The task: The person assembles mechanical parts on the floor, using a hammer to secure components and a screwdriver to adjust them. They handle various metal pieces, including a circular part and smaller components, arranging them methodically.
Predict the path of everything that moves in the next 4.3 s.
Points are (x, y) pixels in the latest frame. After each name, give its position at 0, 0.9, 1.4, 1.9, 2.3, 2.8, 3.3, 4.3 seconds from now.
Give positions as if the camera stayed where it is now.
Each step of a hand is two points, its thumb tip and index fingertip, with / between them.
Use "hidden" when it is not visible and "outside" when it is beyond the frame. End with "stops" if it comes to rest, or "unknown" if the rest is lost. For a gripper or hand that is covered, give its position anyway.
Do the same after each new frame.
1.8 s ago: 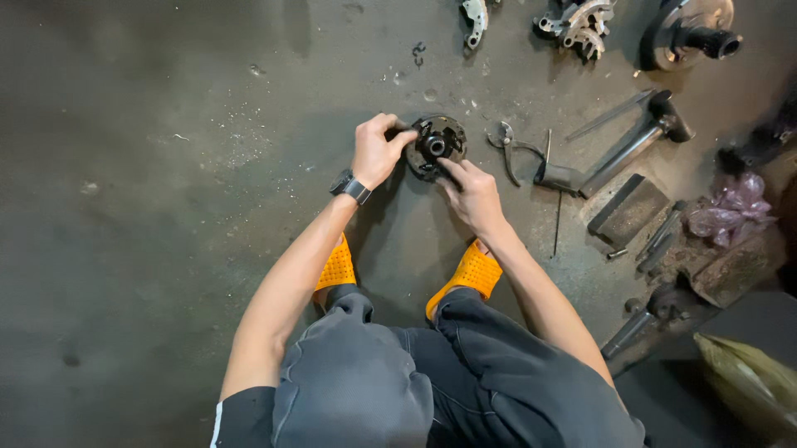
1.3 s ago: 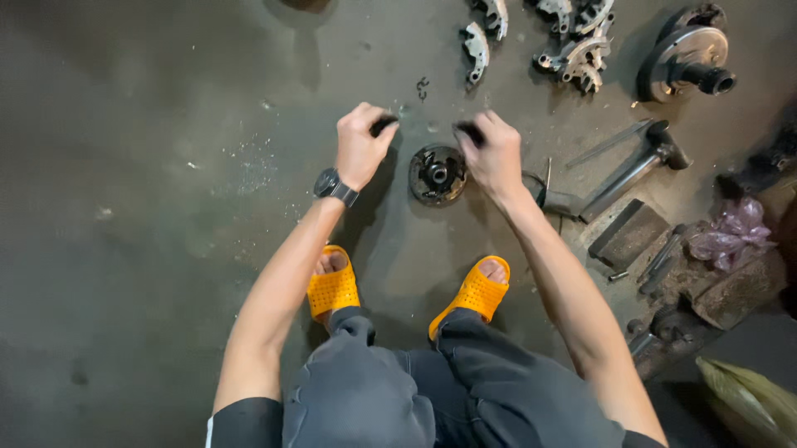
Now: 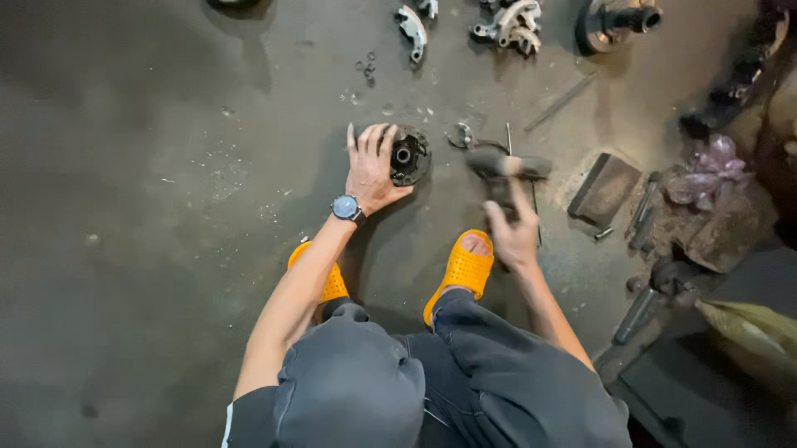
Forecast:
steel-handled hammer: (508, 184) (424, 176) (421, 170) (418, 167) (427, 175) (617, 113) (618, 103) (618, 103)
ring of dark worn clutch shoes: (402, 154) (400, 159) (402, 155) (402, 156) (403, 147) (296, 129) stops
left hand: (409, 182)/(395, 126) (414, 186)/(387, 124) (416, 186)/(390, 122) (414, 185)/(394, 122) (418, 185)/(393, 112) (328, 164)/(282, 94) (408, 176)/(402, 165) (401, 159)/(404, 145)
right hand: (494, 203)/(508, 176) (427, 202)/(430, 172) (424, 198)/(427, 167) (424, 193)/(423, 163) (424, 198)/(432, 167) (602, 121)/(628, 106) (418, 165)/(420, 154) (411, 186)/(417, 168)

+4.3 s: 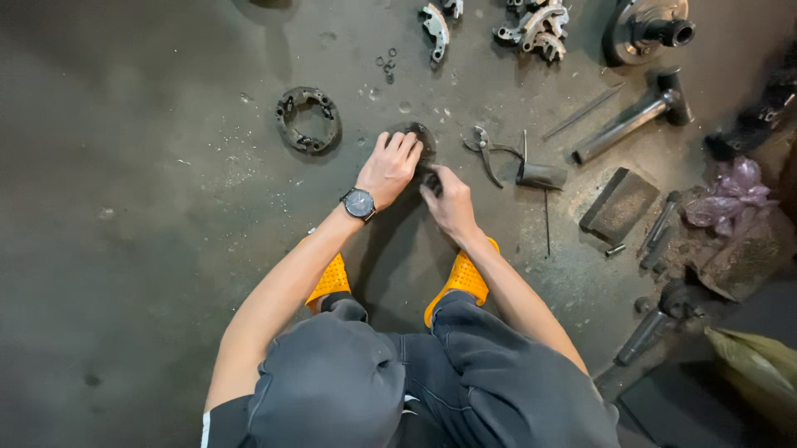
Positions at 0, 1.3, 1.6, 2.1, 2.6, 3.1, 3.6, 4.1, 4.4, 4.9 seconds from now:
round clutch hub plate: (412, 146) (408, 137) (398, 132) (395, 140) stops
silver clutch shoe: hidden hidden hidden (533, 19) (530, 23) (524, 31) (524, 31) (524, 31) (521, 30) (494, 33)
silver clutch shoe: hidden hidden hidden hidden hidden (558, 42) (554, 51) (545, 70) hidden hidden
left hand: (414, 156)/(418, 143) (410, 143)/(413, 131) (401, 151)/(402, 125) (375, 189)/(374, 168) (406, 211)/(407, 197) (409, 215)/(409, 201) (408, 218)/(406, 207) stops
right hand: (422, 184)/(430, 167) (422, 164)/(426, 163) (455, 135)/(464, 130) (437, 46)/(435, 23) (511, 23)/(565, 5) (519, 79)/(524, 66) (551, 61)/(572, 56) (532, 77)/(558, 45) (515, 12)/(542, 31) (516, 10)/outside

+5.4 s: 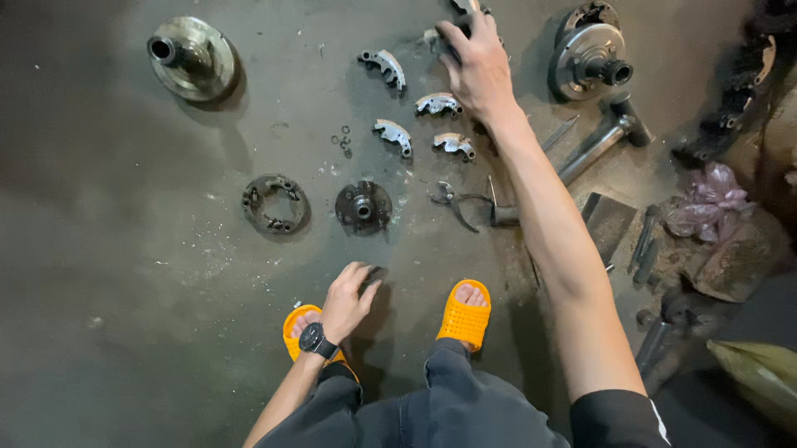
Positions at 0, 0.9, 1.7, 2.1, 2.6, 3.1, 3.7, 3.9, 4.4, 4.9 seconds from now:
silver clutch shoe: (438, 39) (442, 104) stops
silver clutch shoe: (455, 144) (455, 144) (455, 144) (455, 146) (502, 77) (514, 77) (514, 77) (514, 77) hidden hidden
silver clutch shoe: (502, 64) (502, 66) (514, 83) hidden hidden hidden hidden hidden hidden hidden
silver clutch shoe: (486, 43) (486, 43) (486, 43) (486, 43) (486, 43) (486, 43) (486, 43) (455, 35) (490, 71) (509, 84)
right hand: (440, 47)/(442, 26) (494, 84)/(521, 55) (514, 85)/(525, 65) (455, 162)/(467, 134) (508, 92)/(515, 65) unknown

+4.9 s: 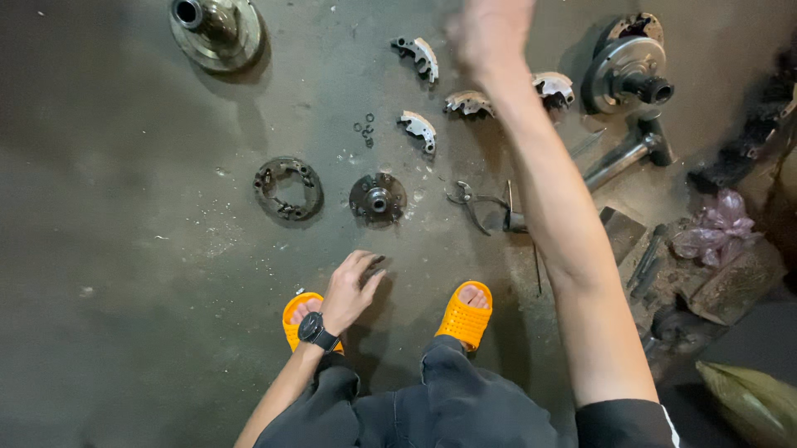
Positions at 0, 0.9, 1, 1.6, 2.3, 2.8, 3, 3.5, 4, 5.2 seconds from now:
round clutch hub plate: (377, 199) (381, 193) (381, 195) (381, 192) (384, 203) (383, 206) (383, 206) (386, 199) (386, 198) (383, 218)
silver clutch shoe: (420, 56) (397, 247) (396, 248) (393, 256) (362, 293) (309, 355) stops
silver clutch shoe: (468, 102) (468, 102) (468, 102) (468, 102) (465, 102) (428, 279) (436, 271) (408, 243) (409, 241) (359, 285)
silver clutch shoe: hidden hidden hidden hidden hidden (469, 108) (469, 108) (469, 108) (469, 108) (417, 286)
left hand: (383, 273)/(382, 262) (381, 210)/(377, 198) (380, 209)/(377, 199) (382, 210)/(378, 195) (383, 217)/(389, 207) (418, 286)/(413, 281) (413, 270)/(420, 262) (388, 213)/(383, 199) (388, 213)/(382, 201) (404, 279)/(406, 270)
right hand: (417, 49)/(445, 20) (398, 242)/(399, 225) (396, 242)/(400, 226) (404, 252)/(411, 236) (473, 114)/(479, 84) (428, 294)/(432, 273) (423, 287)/(429, 270) (406, 248)/(408, 223) (411, 253)/(416, 237) (416, 291)/(421, 285)

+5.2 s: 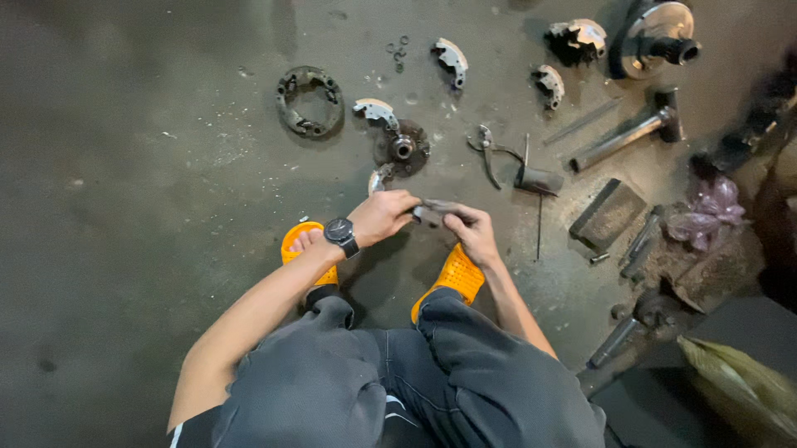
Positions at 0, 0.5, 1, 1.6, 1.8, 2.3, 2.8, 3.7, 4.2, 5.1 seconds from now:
round clutch hub plate: (402, 148) (405, 146) (405, 144) (407, 145) (407, 146) (413, 143) (412, 145) (411, 142) (412, 169) (428, 159)
silver clutch shoe: (376, 112) (376, 112) (376, 112) (376, 112) (376, 112) (405, 105) (403, 106) hidden hidden hidden
silver clutch shoe: (431, 214) (431, 167) (430, 171) (431, 169) (433, 172) (443, 141) (428, 146) (427, 149) (415, 203) (432, 164)
left hand: (414, 213)/(417, 205) (403, 155)/(405, 142) (405, 159)/(405, 142) (403, 161)/(405, 142) (403, 161)/(405, 144) (404, 150)/(429, 126) (396, 164)/(424, 124) (392, 160)/(401, 117) (371, 188)/(413, 149) (395, 196)/(439, 146)
right hand: (430, 218)/(435, 214) (431, 179)/(433, 150) (426, 182)/(433, 156) (427, 188)/(435, 156) (436, 185)/(444, 167) (453, 177)/(460, 164) (452, 170)/(462, 138) (439, 160)/(431, 133) (454, 202)/(455, 192) (466, 178)/(472, 156)

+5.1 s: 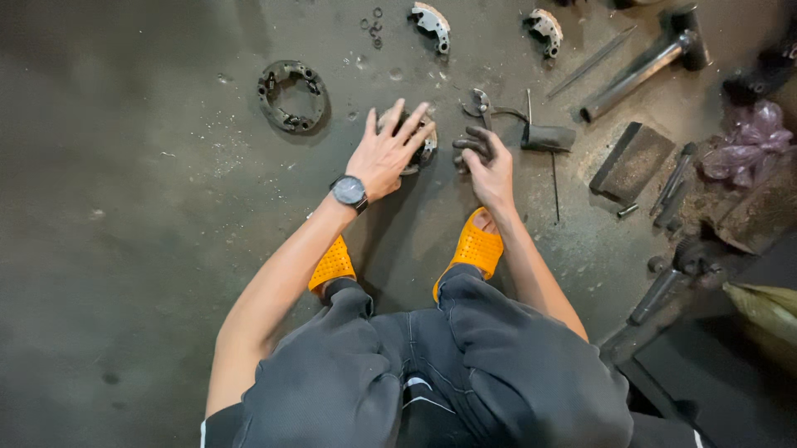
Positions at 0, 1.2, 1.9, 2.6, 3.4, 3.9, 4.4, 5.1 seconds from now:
round clutch hub plate: (408, 143) (342, 158) (342, 158) (342, 158) (342, 158) (342, 158) (342, 158) hidden
ring of dark worn clutch shoes: (291, 97) (292, 107) (292, 137) (333, 151) (326, 143) (323, 130) (330, 122) (304, 104)
dark worn clutch shoe: hidden hidden hidden hidden (348, 96) (328, 64) stops
dark worn clutch shoe: hidden hidden hidden hidden hidden (349, 113) (355, 100) (345, 141)
left hand: (395, 182)/(430, 123) (285, 97)/(276, 69) (271, 151)/(267, 138) (298, 152)/(315, 137) (327, 142)/(318, 143) (320, 138)/(305, 122) (334, 135)/(329, 124) (309, 116)/(299, 124)
right hand: (465, 151)/(468, 128) (376, 112)/(375, 83) (309, 141)/(306, 118) (348, 151)/(344, 138) (344, 103)/(339, 84) (343, 131)/(347, 115) (353, 139)/(341, 79) (346, 139)/(338, 128)

